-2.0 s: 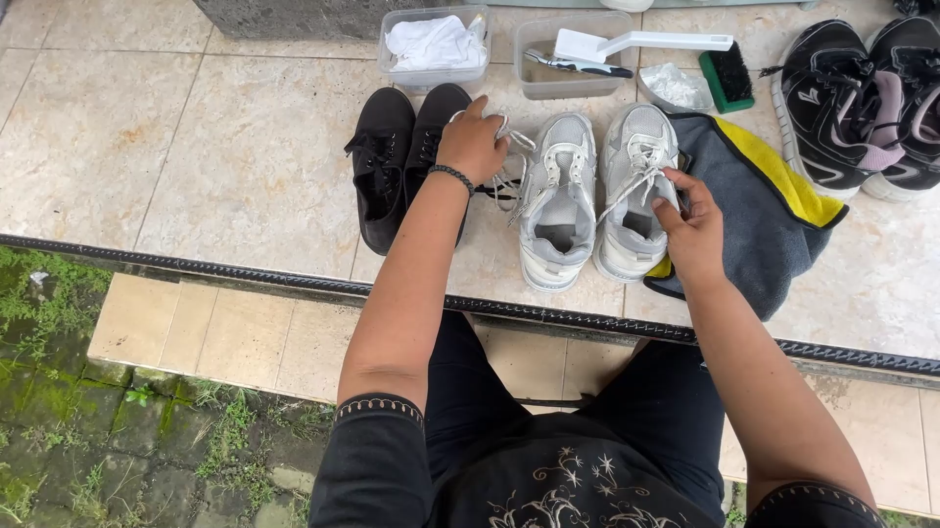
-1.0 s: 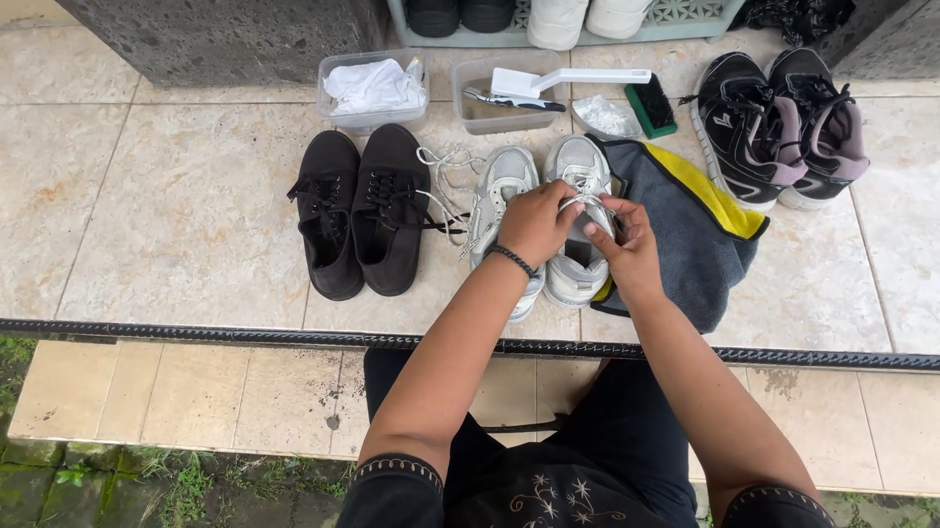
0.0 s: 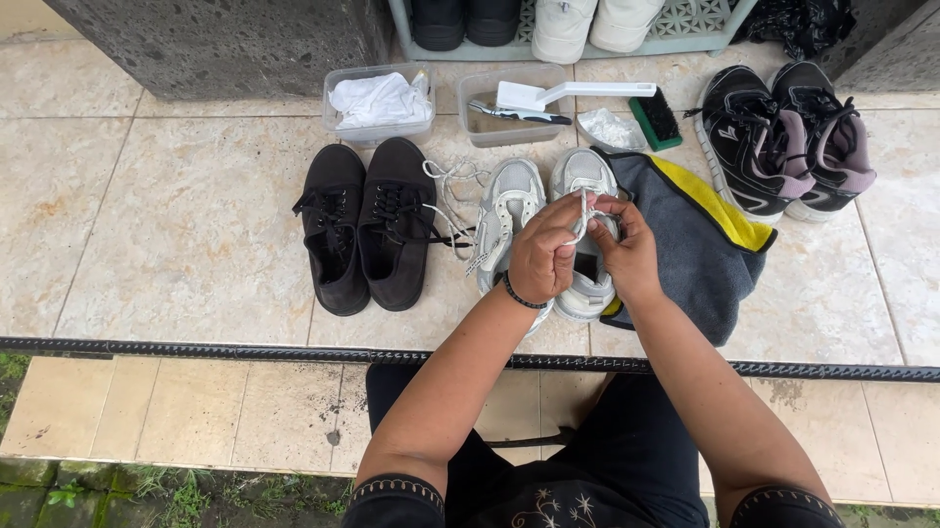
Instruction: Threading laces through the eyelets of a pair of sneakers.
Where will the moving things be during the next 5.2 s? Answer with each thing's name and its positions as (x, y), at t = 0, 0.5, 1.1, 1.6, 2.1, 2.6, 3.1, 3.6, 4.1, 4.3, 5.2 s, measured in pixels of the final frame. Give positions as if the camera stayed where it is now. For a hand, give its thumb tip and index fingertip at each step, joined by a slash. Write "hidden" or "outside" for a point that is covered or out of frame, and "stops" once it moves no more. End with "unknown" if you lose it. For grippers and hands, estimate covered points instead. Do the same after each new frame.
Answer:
white shoelace: (586, 210) (591, 209) (598, 208) (601, 205) (663, 201) (598, 222) (595, 214) (610, 202) (592, 209) (600, 208) (591, 202)
left hand: (574, 245)/(580, 235) (585, 224)/(578, 208) (589, 228)/(586, 212) (582, 222)/(581, 211) (583, 215)/(580, 211) (535, 196)/(542, 190) (472, 176)/(481, 169) (578, 226)/(573, 206) (557, 216)/(570, 205) (584, 216)/(594, 212) (598, 219)/(594, 215)
right hand: (585, 221)/(594, 209) (588, 221)/(600, 220) (621, 205)/(606, 213) (633, 208)/(633, 212) (834, 176)/(840, 176) (632, 232)/(643, 215) (646, 225)/(676, 190) (663, 208)/(668, 183) (615, 225)/(624, 207) (601, 231)/(619, 205) (603, 221)/(623, 207)

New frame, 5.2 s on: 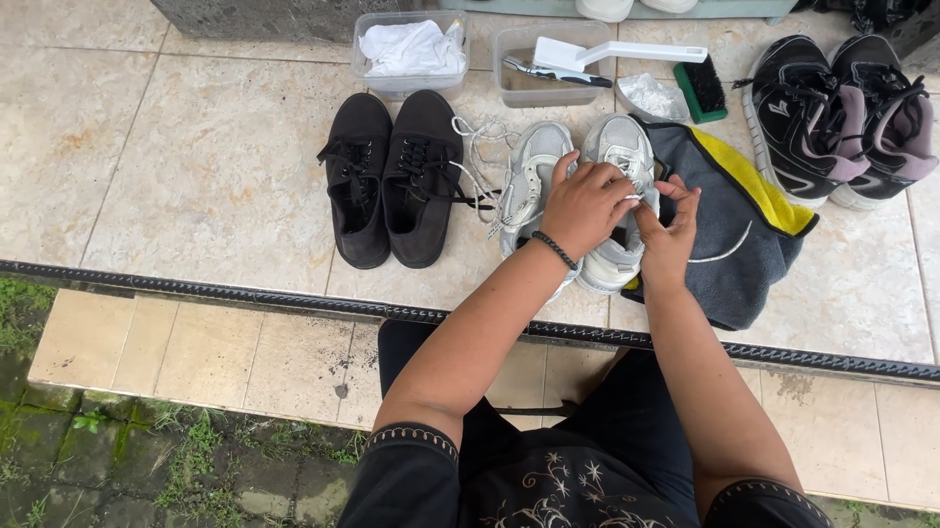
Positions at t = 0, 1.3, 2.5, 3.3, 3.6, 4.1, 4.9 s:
white shoelace: (626, 179) (606, 192) (616, 191) (613, 194) (616, 190) (601, 199) (617, 184)
left hand: (630, 197)/(627, 193) (489, 187)/(496, 183) (513, 119)/(515, 109) (558, 124)/(552, 100) (572, 127)/(561, 101) (543, 235)/(540, 204) (622, 187)/(618, 189)
right hand: (635, 201)/(658, 187) (634, 216)/(654, 203) (631, 217)/(650, 202) (632, 221)/(650, 204) (630, 219)/(648, 204) (623, 220)/(642, 205) (618, 211)/(635, 198)

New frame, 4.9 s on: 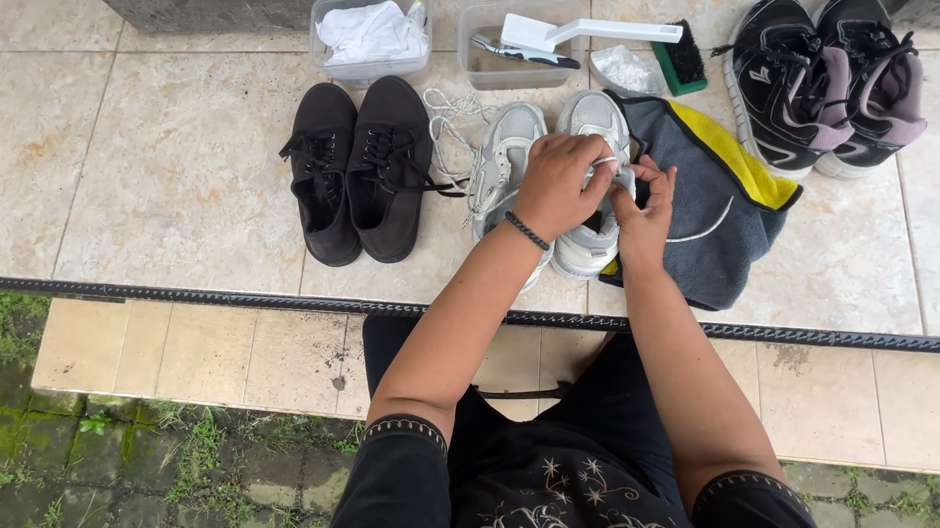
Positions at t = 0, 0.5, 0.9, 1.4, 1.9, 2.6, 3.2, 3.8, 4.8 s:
white shoelace: (607, 158) (603, 162) (599, 160) (593, 159) (607, 172) (610, 180) (600, 173) (602, 186) (582, 163)
left hand: (610, 164)/(606, 166) (598, 172)/(593, 168) (597, 177)/(583, 189) (574, 152)/(569, 168) (612, 182)/(603, 176) (590, 176)/(596, 179) (609, 192)/(597, 167) (594, 191)/(596, 184) (553, 149)/(565, 130)

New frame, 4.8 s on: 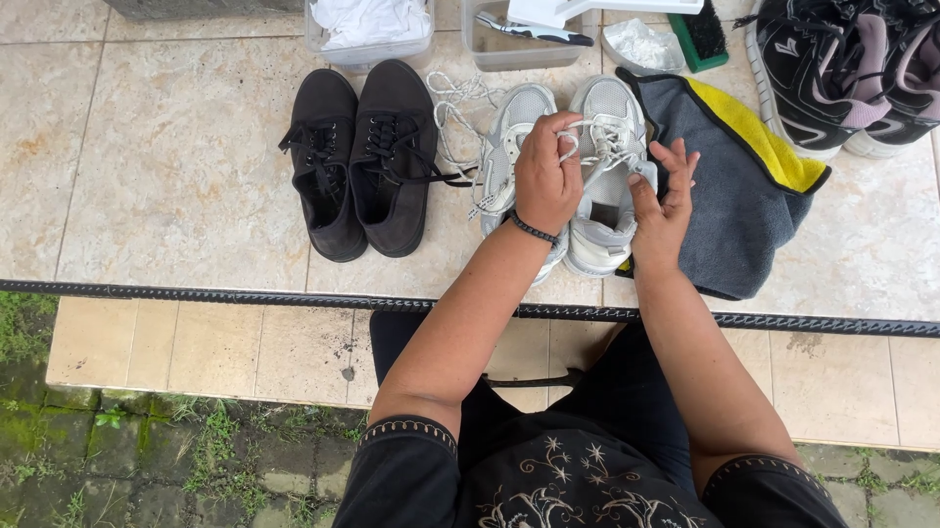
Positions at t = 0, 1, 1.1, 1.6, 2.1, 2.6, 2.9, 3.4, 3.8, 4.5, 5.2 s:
white shoelace: (599, 150) (606, 157) (605, 161) (604, 155) (609, 159) (614, 159) (622, 155) (621, 155) (637, 158) (635, 155) (628, 156)
left hand: (568, 136)/(582, 114) (555, 157)/(572, 97) (556, 166)/(572, 103) (574, 172)/(603, 109) (559, 143)/(574, 132) (567, 167)/(569, 161) (598, 104)/(582, 130) (585, 84)/(558, 112) (623, 171)/(615, 154) (620, 172)/(614, 164) (583, 135)/(587, 135)
right hand: (631, 175)/(654, 148) (629, 168)/(633, 170) (646, 162)/(645, 166) (612, 181)/(618, 147) (631, 162)/(638, 167) (665, 164)/(657, 163) (667, 165)/(659, 164) (668, 163)/(662, 157) (675, 149)/(672, 146) (666, 152)/(665, 144) (667, 155)/(663, 142)

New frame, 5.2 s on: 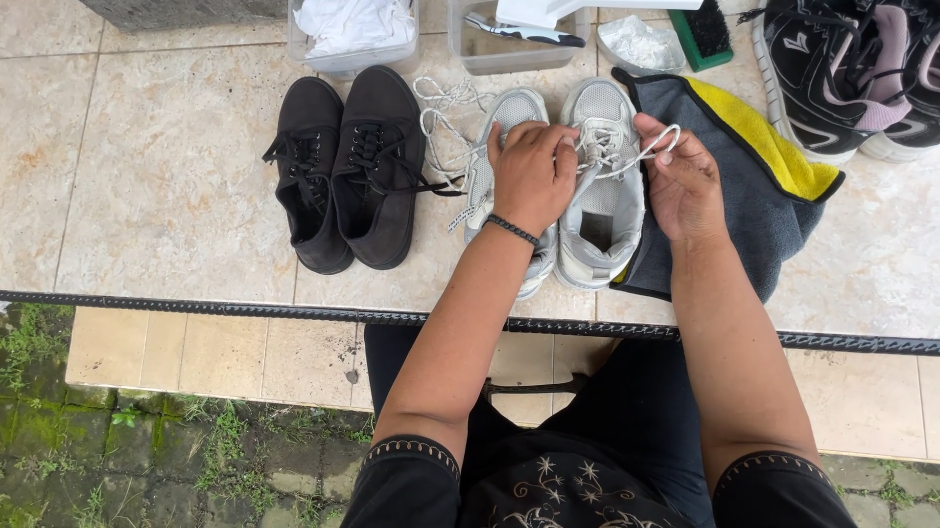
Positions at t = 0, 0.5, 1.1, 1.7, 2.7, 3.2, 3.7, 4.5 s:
white shoelace: (615, 161) (623, 164) (637, 167) (660, 178) (605, 162) (620, 167) (626, 166) (635, 172)
left hand: (569, 141)/(574, 139) (608, 183)/(593, 169) (618, 160)/(626, 166) (666, 179)/(657, 166) (577, 150)/(575, 134) (601, 200)/(596, 173) (599, 190)/(600, 178) (625, 182)/(625, 168)
right hand: (656, 161)/(652, 147) (655, 160)/(652, 148) (650, 163)/(639, 154) (616, 184)/(607, 160) (617, 179)/(616, 172) (654, 152)/(648, 151) (651, 150)/(645, 149) (608, 189)/(610, 177)

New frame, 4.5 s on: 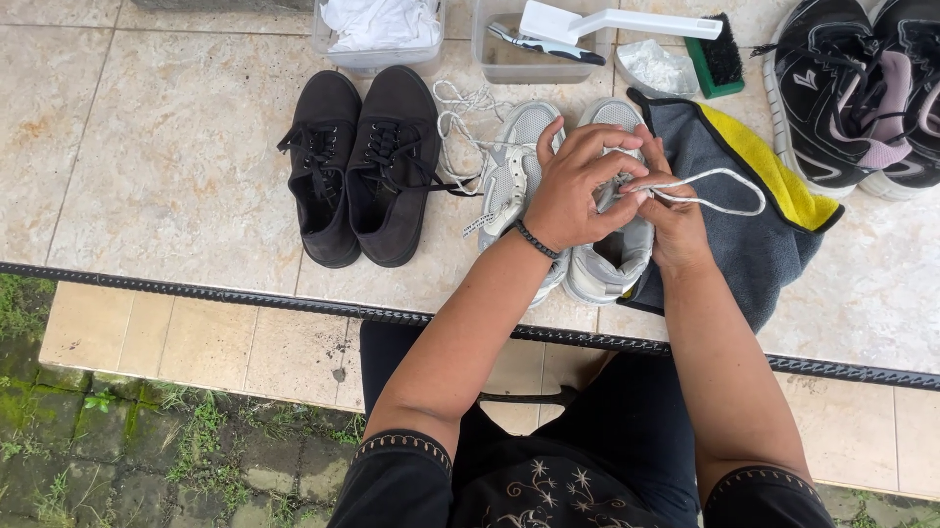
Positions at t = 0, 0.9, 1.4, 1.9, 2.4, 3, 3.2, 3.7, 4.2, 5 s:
white shoelace: (655, 185) (641, 181) (638, 181) (639, 179) (638, 181) (641, 174) stops
left hand: (646, 193)/(647, 179) (598, 161)/(609, 166) (614, 203)/(620, 167) (589, 185)/(613, 165) (610, 178)/(621, 171) (614, 179)/(622, 173) (616, 179)/(622, 173) (603, 167)/(616, 165) (612, 177)/(619, 172) (617, 192)/(628, 164)
right hand: (625, 199)/(628, 188) (665, 174)/(659, 176) (624, 206)/(645, 172) (660, 212)/(672, 172) (647, 204)/(652, 174) (681, 169)/(683, 119) (658, 194)/(649, 157) (665, 174)/(669, 180) (654, 190)/(651, 185) (644, 174)/(648, 180)

